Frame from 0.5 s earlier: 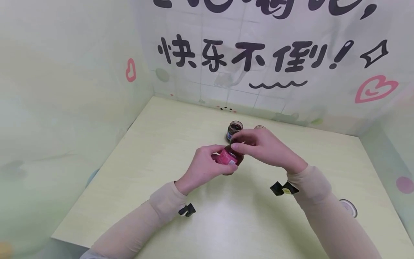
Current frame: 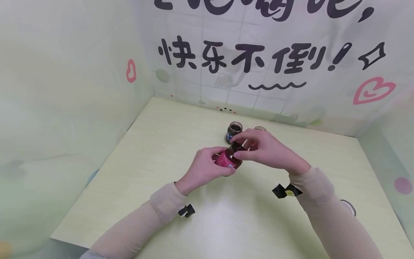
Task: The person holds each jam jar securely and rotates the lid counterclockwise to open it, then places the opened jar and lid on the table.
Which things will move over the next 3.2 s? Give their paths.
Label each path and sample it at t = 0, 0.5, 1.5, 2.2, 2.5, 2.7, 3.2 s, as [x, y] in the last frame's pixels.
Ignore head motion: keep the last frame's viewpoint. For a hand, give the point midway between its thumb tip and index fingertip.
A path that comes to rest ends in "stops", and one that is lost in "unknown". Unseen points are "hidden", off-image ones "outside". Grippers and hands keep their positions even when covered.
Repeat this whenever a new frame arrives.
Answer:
jam jar with pink-red label: [228, 158] [227, 154] [215, 144] [206, 134] [205, 130] [203, 130] [201, 130]
black jar lid with white inside: [236, 148] [244, 148] [270, 169] [303, 175] [316, 178] [321, 182] [322, 188]
left hand: [229, 162] [224, 157] [212, 147] [204, 138] [203, 133] [201, 131] [198, 131]
right hand: [227, 149] [235, 150] [268, 175] [299, 183] [310, 186] [315, 190] [315, 197]

